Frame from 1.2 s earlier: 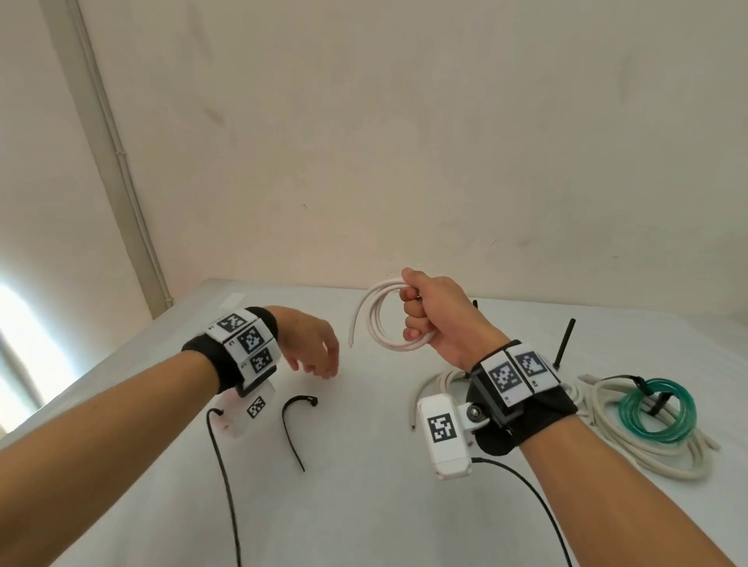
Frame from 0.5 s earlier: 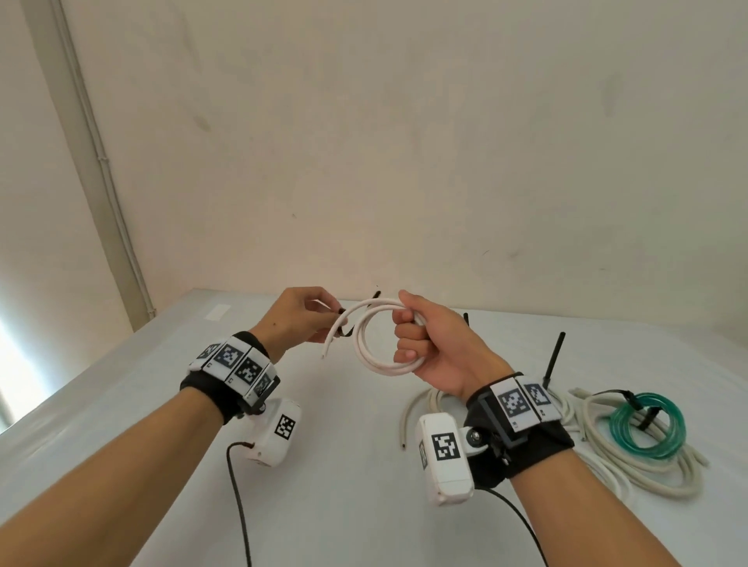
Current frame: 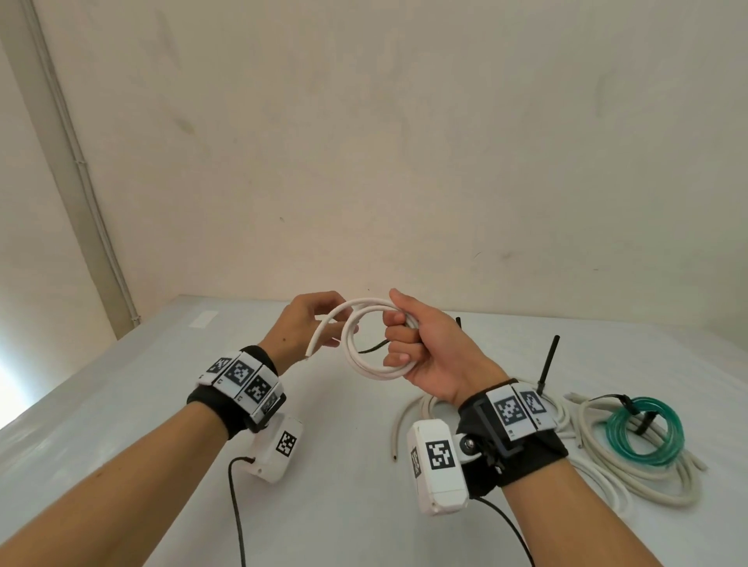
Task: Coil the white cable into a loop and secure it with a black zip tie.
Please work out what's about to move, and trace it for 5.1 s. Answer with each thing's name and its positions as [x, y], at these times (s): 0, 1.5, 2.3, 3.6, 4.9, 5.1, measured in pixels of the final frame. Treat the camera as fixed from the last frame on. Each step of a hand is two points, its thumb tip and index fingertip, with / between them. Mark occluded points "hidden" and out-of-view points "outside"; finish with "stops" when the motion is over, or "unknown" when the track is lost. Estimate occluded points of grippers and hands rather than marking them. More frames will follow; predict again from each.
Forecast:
small coiled white cable: [379, 338] [378, 345] [377, 346] [374, 332] [393, 319] [392, 318]
black zip tie: [363, 348] [372, 298] [376, 297] [359, 289] [364, 270] [358, 270]
left hand: [355, 328]/[353, 323] [366, 293]/[365, 287] [369, 292]/[370, 281] [347, 272]/[353, 277] [368, 259]/[378, 260] [356, 254]/[369, 260]
right hand: [390, 291]/[402, 322] [376, 287]/[373, 321] [379, 294]/[385, 321] [382, 282]/[370, 295] [403, 275]/[386, 286] [408, 274]/[393, 288]

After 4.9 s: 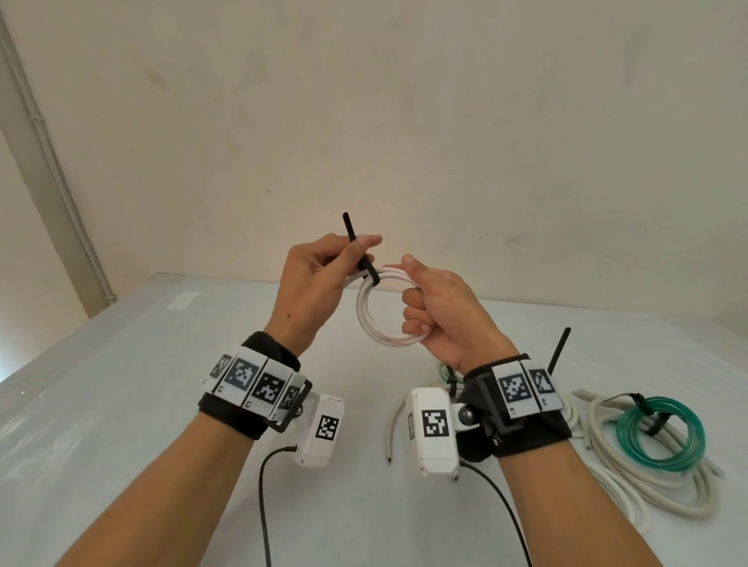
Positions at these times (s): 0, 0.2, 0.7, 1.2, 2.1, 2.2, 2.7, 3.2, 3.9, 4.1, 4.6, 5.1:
small coiled white cable: [392, 307] [390, 305] [390, 302] [391, 292] [394, 300] [393, 300] [391, 305] [392, 334] [384, 322] [385, 307] [409, 299] [508, 322]
black zip tie: [360, 251] [353, 251] [359, 249] [348, 238] [363, 244] [365, 249] [365, 245] [393, 267] [382, 258] [375, 242] [392, 235] [514, 285]
left hand: [364, 239]/[375, 240] [350, 232]/[365, 239] [374, 258]/[382, 265] [353, 241]/[362, 257] [381, 270]/[385, 264] [381, 274]/[385, 266] [378, 270]/[387, 265] [396, 295]/[404, 293] [377, 284]/[392, 282] [368, 266]/[388, 269] [388, 275]/[404, 281] [449, 330]/[448, 343]
right hand: [404, 257]/[384, 270] [409, 257]/[392, 272] [425, 257]/[399, 267] [421, 247]/[399, 258] [423, 260]/[414, 278] [423, 261]/[416, 279] [415, 267]/[389, 281] [391, 257]/[379, 270] [390, 274]/[392, 288] [401, 285]/[392, 303] [425, 287]/[429, 290] [514, 330]/[550, 320]

